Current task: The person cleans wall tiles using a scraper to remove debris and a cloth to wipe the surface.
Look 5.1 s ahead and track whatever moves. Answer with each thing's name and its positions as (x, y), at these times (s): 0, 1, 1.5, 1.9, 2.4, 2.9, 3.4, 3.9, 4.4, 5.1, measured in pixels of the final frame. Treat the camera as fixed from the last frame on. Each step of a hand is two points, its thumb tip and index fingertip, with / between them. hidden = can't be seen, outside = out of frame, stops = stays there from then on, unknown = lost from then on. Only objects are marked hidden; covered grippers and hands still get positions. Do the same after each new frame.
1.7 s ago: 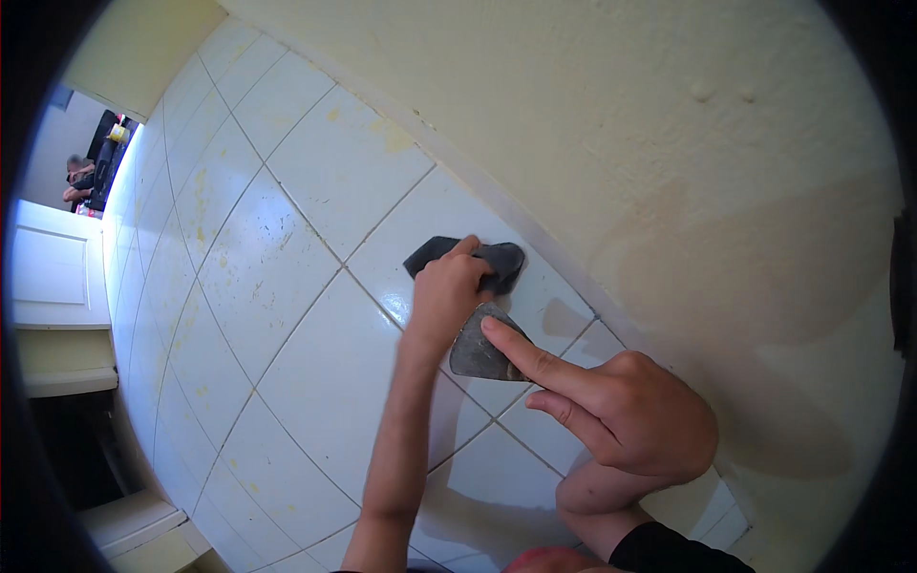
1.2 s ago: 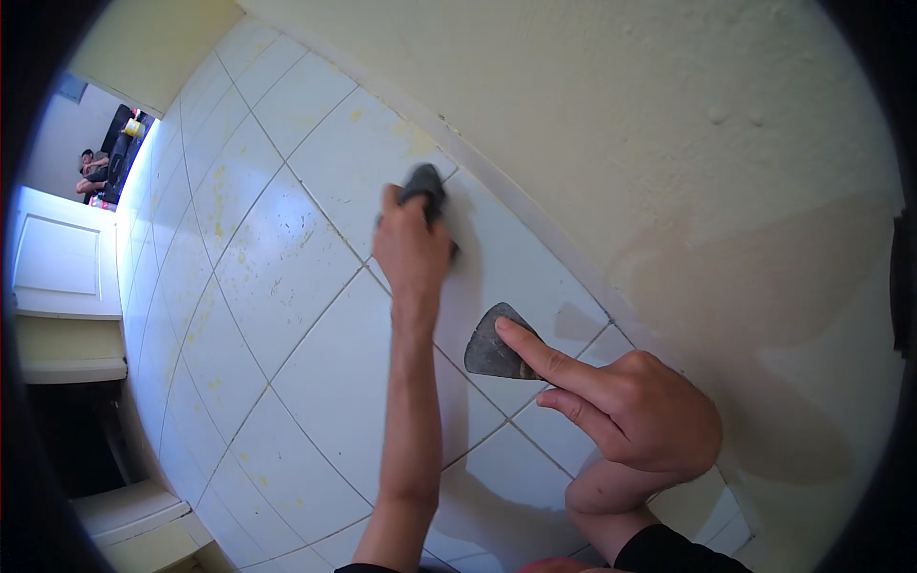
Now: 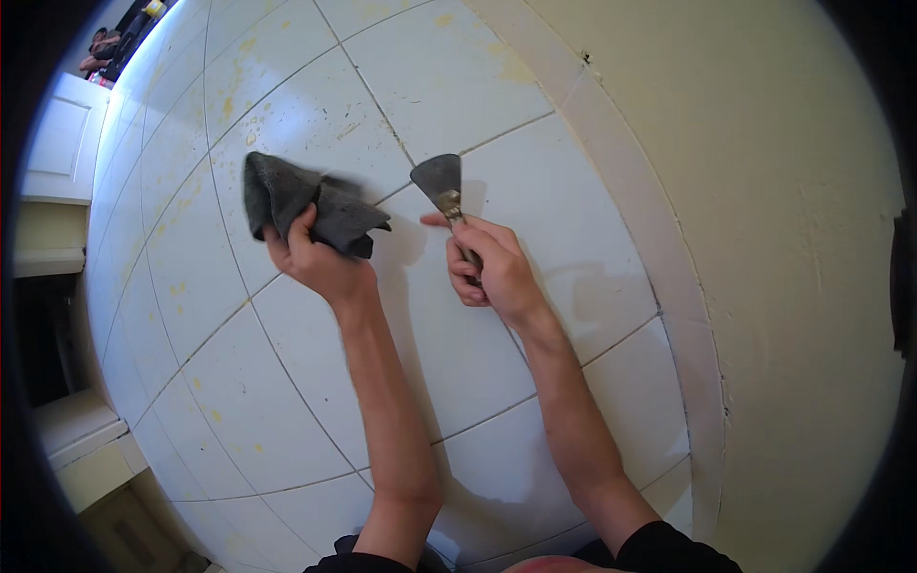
dark gray cloth: (312, 205) (482, 192) (517, 203) (479, 185) (518, 248) (390, 195) (505, 238) (529, 300) (526, 203) (574, 276)
metal scraper: (451, 208) (616, 286) (632, 302) (634, 296) (646, 299) (650, 288) (653, 260) (678, 250) (640, 246) (682, 296)
left hand: (300, 207)/(293, 189) (505, 221)/(500, 201) (541, 248)/(549, 234) (502, 216)/(496, 187) (515, 267)/(531, 243) (399, 200)/(387, 180) (492, 253)/(505, 229) (515, 308)/(549, 293) (516, 222)/(520, 191) (568, 282)/(581, 257)
right hand: (457, 221)/(423, 245) (630, 281)/(584, 289) (643, 292)/(587, 293) (638, 288)/(585, 290) (651, 287)/(604, 299) (659, 285)/(614, 288) (661, 283)/(632, 269) (699, 272)/(614, 241) (669, 265)/(594, 241) (686, 307)/(641, 311)

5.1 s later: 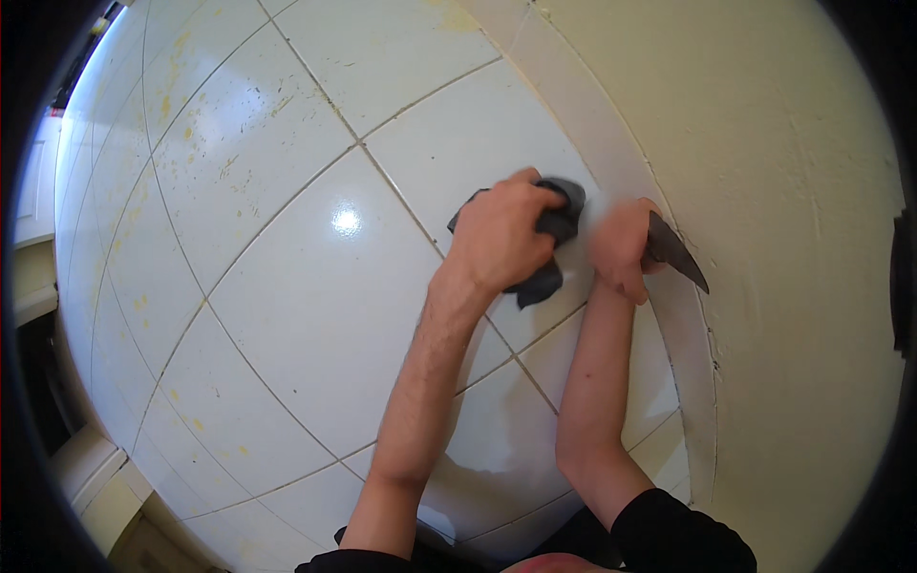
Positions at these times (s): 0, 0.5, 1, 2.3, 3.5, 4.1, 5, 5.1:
dark gray cloth: (542, 229) (358, 147) stops
metal scraper: (662, 244) (550, 140) (542, 165) (504, 117) (502, 135) (498, 136) (505, 131) (505, 131)
left hand: (535, 236)/(547, 208) (352, 153)/(338, 126) stops
right hand: (668, 255)/(618, 262) (589, 169)/(555, 139) (563, 194)/(534, 186) (495, 62)/(495, 31) (487, 82)/(494, 57) (481, 89)/(487, 60) (480, 80)/(485, 62) (502, 69)/(511, 53)

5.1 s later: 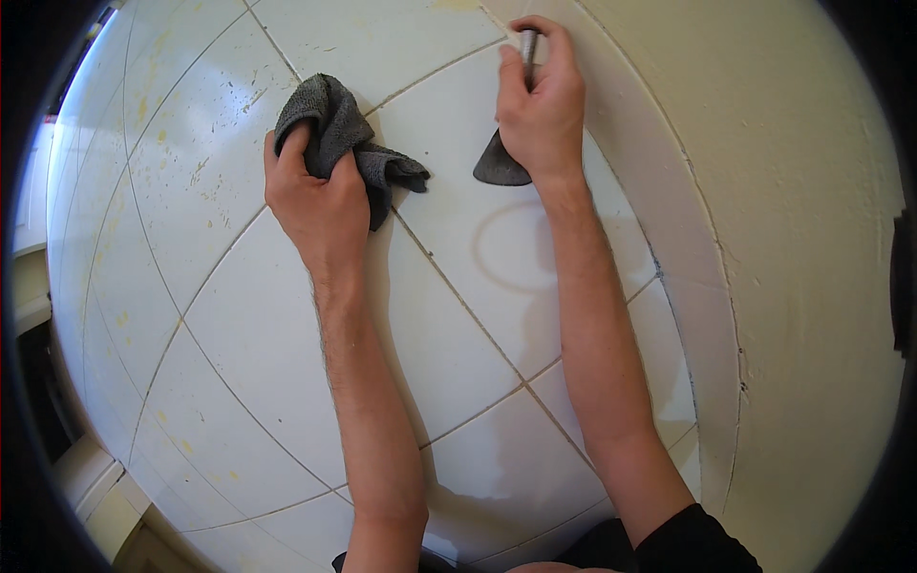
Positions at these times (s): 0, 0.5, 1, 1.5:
right hand: (509, 49)/(519, 31) (499, 53)/(508, 30) (494, 60)/(501, 35) (489, 61)/(499, 34)

